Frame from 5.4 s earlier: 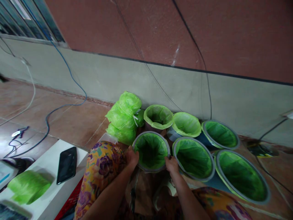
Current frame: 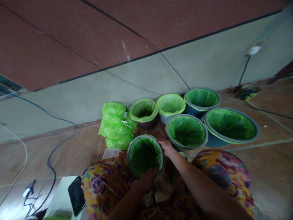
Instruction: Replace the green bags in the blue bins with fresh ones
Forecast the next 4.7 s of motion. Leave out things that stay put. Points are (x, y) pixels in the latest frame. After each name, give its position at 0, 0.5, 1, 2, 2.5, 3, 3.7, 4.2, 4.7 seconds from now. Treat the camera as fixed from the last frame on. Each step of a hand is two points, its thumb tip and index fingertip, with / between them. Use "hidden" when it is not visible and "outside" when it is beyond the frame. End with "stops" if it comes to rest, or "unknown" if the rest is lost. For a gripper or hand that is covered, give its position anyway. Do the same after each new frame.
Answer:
blue bin with gray rim and green liner: (145, 156) (151, 160) (141, 153) (145, 159) (149, 160) (140, 149) (141, 152) (145, 152) (143, 153)
left hand: (152, 182)/(159, 169) (153, 184)/(159, 177) (157, 164)/(153, 152) (162, 175)/(163, 172) unknown

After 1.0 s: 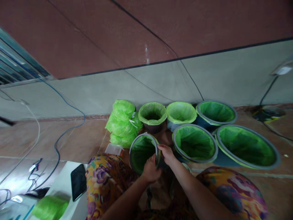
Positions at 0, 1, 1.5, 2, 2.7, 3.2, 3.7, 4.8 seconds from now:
blue bin with gray rim and green liner: (144, 155) (147, 162) (151, 163) (144, 150) (144, 153) (148, 154) (147, 154) (144, 154)
left hand: (159, 169)/(157, 156) (162, 181)/(164, 179) unknown
right hand: (157, 146)/(158, 146) (160, 147)/(161, 146) (163, 146)/(164, 146) (164, 144)/(160, 145) (159, 145)/(159, 147) (162, 144)/(164, 147) (161, 145)/(162, 148) (157, 145)/(159, 147)

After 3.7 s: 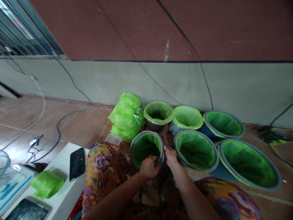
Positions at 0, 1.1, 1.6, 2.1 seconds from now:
blue bin with gray rim and green liner: (147, 151) (145, 150) (151, 153) (154, 140)
left hand: (159, 165)/(158, 160) (160, 155)/(159, 153) unknown
right hand: (163, 145)/(163, 148) (160, 144)/(160, 146) (167, 148)/(168, 148) (165, 151)/(168, 151)

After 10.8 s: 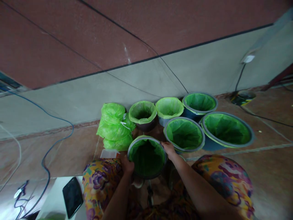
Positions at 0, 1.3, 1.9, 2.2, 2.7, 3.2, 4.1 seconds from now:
blue bin with gray rim and green liner: (147, 157) (153, 163) (157, 164) stops
left hand: (131, 161)/(131, 156) (136, 164)/(137, 157) (140, 160)/(142, 152) (144, 157)/(143, 149) (142, 155)/(141, 148) (142, 156)/(140, 158) (138, 157)/(139, 161)
right hand: (161, 142)/(160, 144) (153, 146)/(151, 144) (150, 146)/(151, 146) (153, 147)/(152, 145) (154, 149)/(155, 137) (143, 171)/(142, 164) (141, 168)/(141, 165)

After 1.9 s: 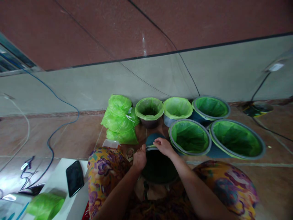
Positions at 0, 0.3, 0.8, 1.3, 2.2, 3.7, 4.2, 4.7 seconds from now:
blue bin with gray rim and green liner: (158, 161) (159, 161) (158, 158) (159, 158) (159, 159) (144, 143) (146, 141) (148, 140)
left hand: (143, 154)/(145, 147) (146, 153)/(147, 145) (145, 150)/(144, 143) (145, 152)/(142, 153) (140, 151)/(141, 155) (141, 155)/(140, 152) (142, 152)/(140, 149) (143, 149)/(140, 147)
right hand: (154, 143)/(154, 143) (157, 144)/(156, 142) (158, 147)/(160, 135) (144, 165)/(144, 159) (143, 162)/(143, 160) unknown

